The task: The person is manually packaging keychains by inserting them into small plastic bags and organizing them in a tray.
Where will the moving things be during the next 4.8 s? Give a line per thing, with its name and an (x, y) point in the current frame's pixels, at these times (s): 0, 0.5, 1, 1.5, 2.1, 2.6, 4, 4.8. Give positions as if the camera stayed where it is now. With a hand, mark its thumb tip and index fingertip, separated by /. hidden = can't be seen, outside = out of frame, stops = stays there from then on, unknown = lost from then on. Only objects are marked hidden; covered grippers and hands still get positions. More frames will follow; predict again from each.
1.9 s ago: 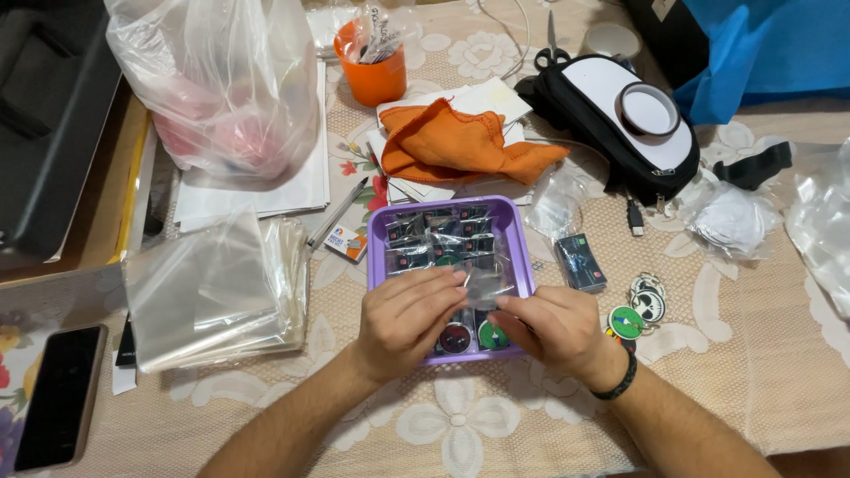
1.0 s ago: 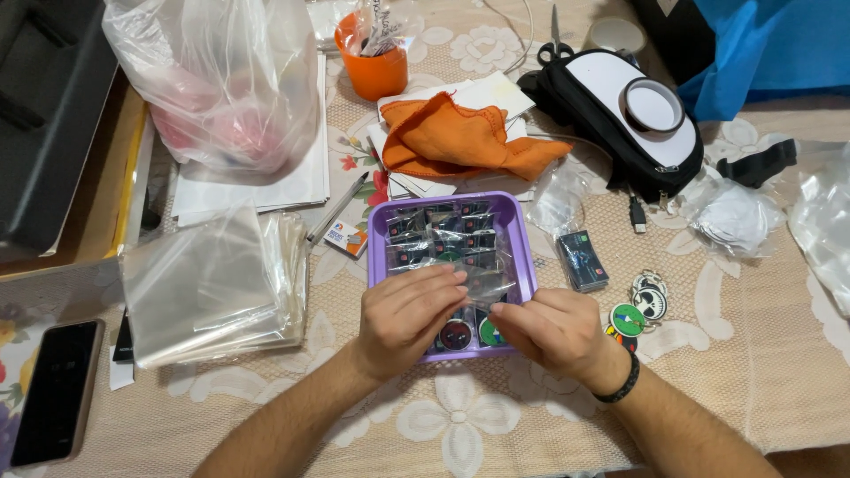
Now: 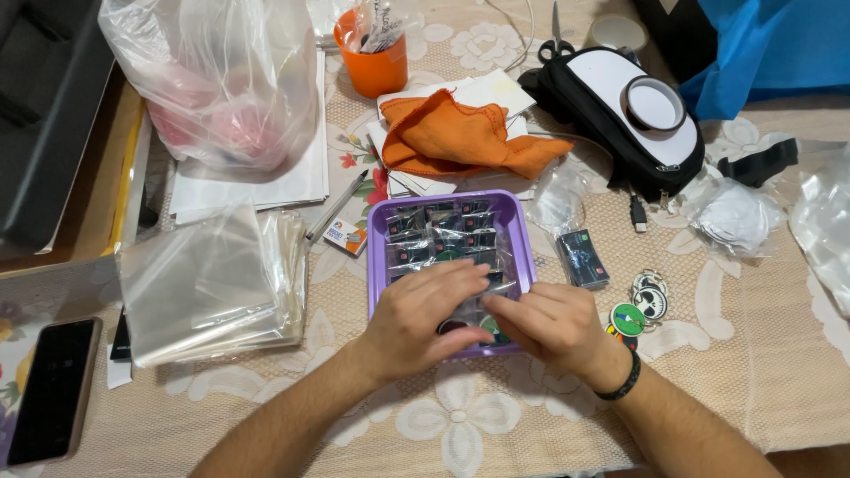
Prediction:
small clear plastic bag: (489, 295) (473, 308) (459, 320) (461, 328) (459, 336) (433, 328) (469, 253) (471, 265)
round green keychain: hidden (491, 317) (528, 282) (491, 336) (458, 334) (432, 327) (469, 252) (471, 268)
left hand: (497, 329)/(488, 283) (471, 345)/(504, 297) (475, 339)/(497, 297) (473, 350)/(503, 315) (476, 349)/(487, 329) (459, 356)/(470, 328) (476, 250)/(484, 228) (471, 243)/(485, 236)
right hand: (499, 307)/(486, 301) (479, 339)/(474, 333) (538, 267)/(517, 259) (508, 350)/(496, 342) (477, 327)/(471, 334) (442, 316)/(437, 317) (505, 229)/(504, 223) (512, 246)/(494, 244)

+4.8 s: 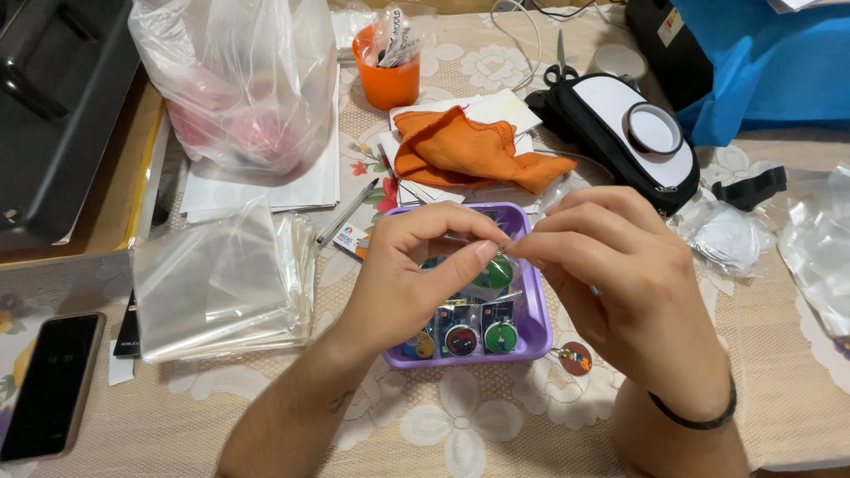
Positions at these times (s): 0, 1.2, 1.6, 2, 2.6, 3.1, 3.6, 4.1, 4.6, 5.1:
small clear plastic bag: (493, 270) (503, 259) (493, 284) (488, 293) (493, 271) (529, 233) (526, 241) (499, 253) (499, 257) (500, 264)
round green keychain: (493, 272) (496, 278) (495, 291) (488, 292) (498, 295) (514, 261) (501, 245) (494, 263) (497, 272) (500, 265)
left hand: (493, 249)/(506, 243) (501, 253)/(519, 230) (471, 270)/(466, 278) (461, 281)/(471, 278) (485, 296)/(495, 196) (507, 274)/(516, 245) (494, 255)/(502, 228) (504, 253)/(517, 232) (495, 247)/(505, 242) (497, 247)/(512, 235)

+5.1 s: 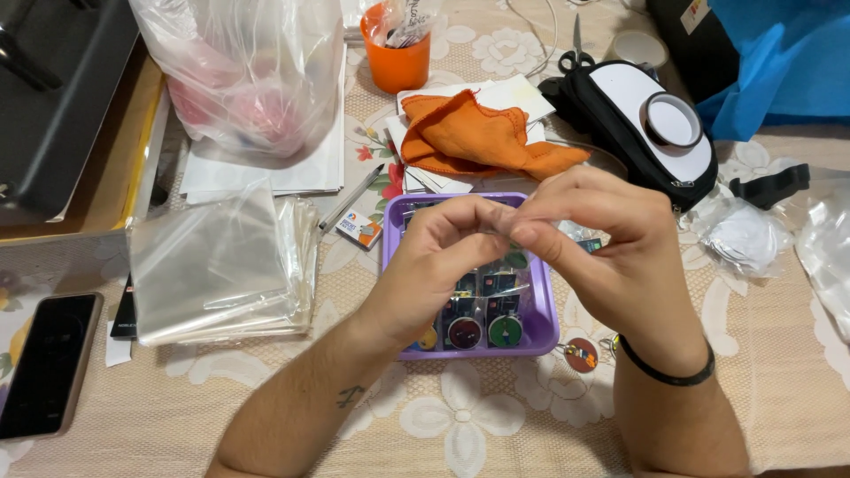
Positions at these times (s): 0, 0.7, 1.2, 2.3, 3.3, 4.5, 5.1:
small clear plastic bag: (511, 259) (508, 278) (484, 287) (500, 274) (469, 209) (451, 313) (453, 318)
round green keychain: (511, 260) (506, 289) (474, 307) hidden hidden hidden hidden
plastic-wrapped pack of dark cards: (588, 247) (588, 247) (602, 271) (605, 270) (504, 249) (482, 333) (499, 333)
dark card with white back: hidden hidden hidden hidden hidden (481, 344) (542, 396)
left hand: (508, 240)/(525, 229) (510, 266)/(523, 261) (486, 274)/(494, 271) (487, 295)/(528, 290) (521, 295)/(528, 200) (486, 390)/(466, 332) (491, 391)/(496, 316)
right hand: (514, 227)/(515, 232) (632, 201)/(631, 189) (568, 243)/(576, 228) (583, 234)/(604, 208) (507, 297)/(607, 192) (524, 345)/(499, 328) (580, 373)/(558, 365)

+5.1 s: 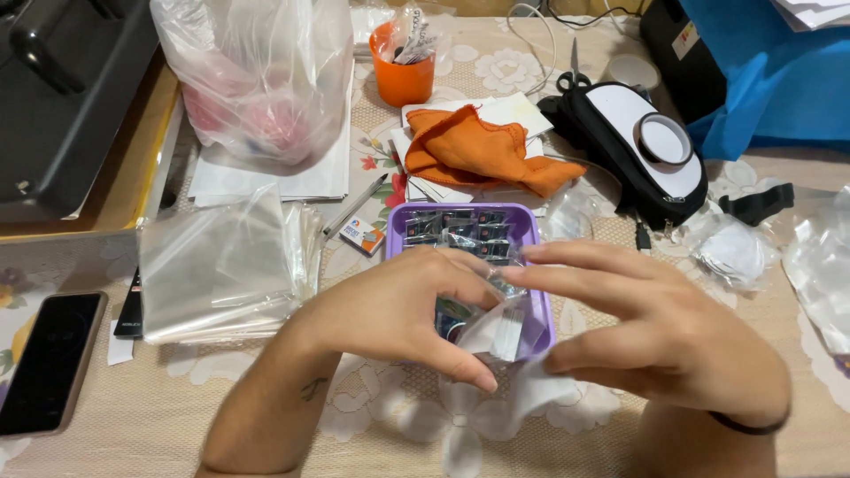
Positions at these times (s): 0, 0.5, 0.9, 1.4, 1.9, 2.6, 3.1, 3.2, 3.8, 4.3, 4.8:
small clear plastic bag: (454, 319) (496, 273) (494, 269) (508, 274) (511, 270) (515, 270) (514, 271) (520, 265) (533, 277) (535, 283) (535, 294)
plastic-wrapped pack of dark cards: (498, 329) (593, 338) (606, 291) (621, 276) stops
dark card with white back: (538, 392) (598, 333) (591, 279) (603, 241) (625, 260) (651, 215) (591, 275) (578, 278) (563, 278) (563, 284) (545, 290)
left hand: (489, 387)/(495, 318) (504, 306)/(535, 272) (492, 273)/(530, 255) (489, 277)/(508, 190) (510, 263)/(518, 256) (511, 268)/(515, 257) (512, 269)/(514, 256) (515, 271)/(518, 255) (523, 290)/(528, 276) (532, 295)/(529, 281) (530, 303)/(536, 290)
right hand: (574, 369)/(553, 364) (622, 335)/(606, 318) (602, 273)/(607, 264) (641, 237)/(664, 238) (652, 264)/(676, 260) (673, 207)/(685, 179) (605, 266)/(614, 256) (617, 279)/(596, 273) (632, 292)/(579, 265) (649, 306)/(586, 276) (599, 308)/(565, 273)

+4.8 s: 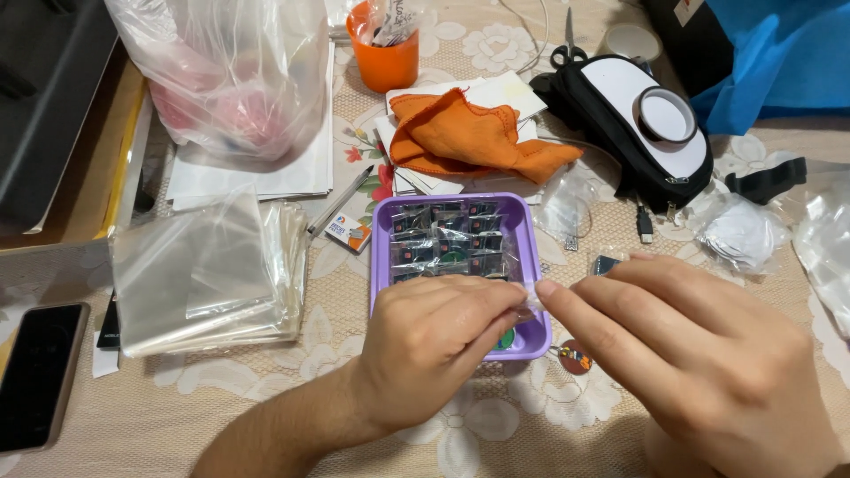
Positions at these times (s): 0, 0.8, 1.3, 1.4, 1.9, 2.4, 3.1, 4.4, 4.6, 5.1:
small clear plastic bag: (525, 303) (503, 302) (500, 301) (491, 304) (498, 272) (487, 269) (494, 259) (509, 261) (507, 265) (488, 283)
round green keychain: hidden (492, 321) (491, 308) (475, 320) (484, 278) (472, 269) (480, 260) (510, 267) (509, 282) (490, 296)
dark card with white back: (534, 300) (545, 277) (524, 283) (511, 276) (524, 257) (519, 273) (497, 249) (509, 257) (507, 270) (488, 285)
left hand: (519, 313)/(525, 298) (514, 291)/(528, 275) (507, 284)/(529, 265) (506, 283)/(526, 261) (509, 299)/(531, 261) (502, 279)/(515, 257) (502, 273)/(518, 249) (496, 246)/(506, 234) (490, 236)/(494, 233) (467, 249)/(466, 226)
right hand: (594, 320)/(555, 281) (590, 269)/(606, 260) (548, 318)/(545, 287) (521, 303)/(535, 278) (558, 251)/(591, 260) (537, 294)/(563, 301) (551, 254)/(550, 251) (536, 245)/(573, 212) (530, 245)/(555, 245) (502, 267)/(501, 259)

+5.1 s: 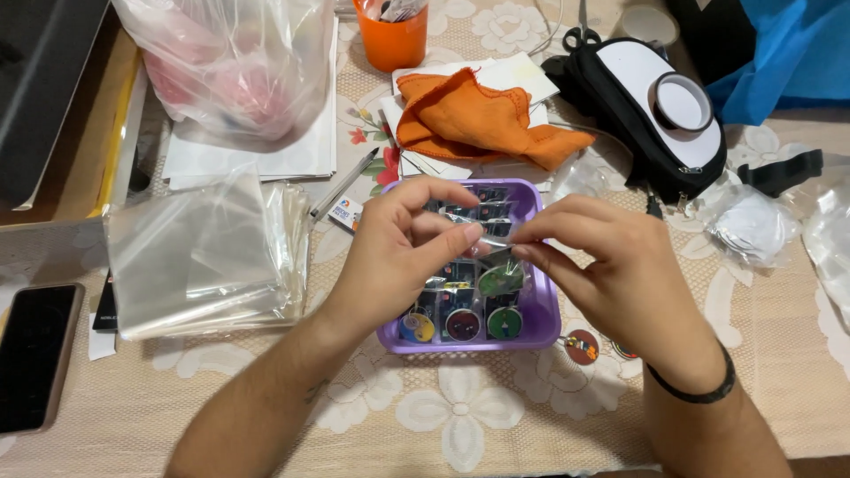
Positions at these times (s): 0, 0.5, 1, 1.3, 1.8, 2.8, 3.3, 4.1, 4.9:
small clear plastic bag: (501, 267) (461, 298) (461, 307) (466, 305) (469, 319) stops
round green keychain: (501, 280) (462, 318) (460, 328) stops
plastic-wrapped pack of dark cards: (624, 264) (624, 264) (624, 264) (624, 264) (632, 283) (610, 268) (574, 340) (572, 342) (651, 289)
dark card with white back: (501, 268) (463, 301) (462, 309) (464, 306) (473, 309) hidden hidden hidden hidden
dark card with white back: hidden hidden hidden hidden hidden hidden (536, 311) (557, 294) (603, 260)
left hand: (479, 231)/(478, 207) (456, 303)/(461, 294) (453, 310)/(453, 297) (449, 311)/(455, 274) (477, 320)/(490, 288) (549, 324)/(585, 245) (545, 362)/(544, 313) (532, 366)/(570, 305) (532, 296)/(543, 169)
right hand: (516, 250)/(515, 242) (483, 293)/(477, 291) (526, 275)/(524, 257) (637, 255)/(647, 231) (601, 257)/(607, 225) (640, 285)/(639, 239) (628, 323)/(541, 305) (623, 285)/(599, 281) (634, 276)/(624, 268)

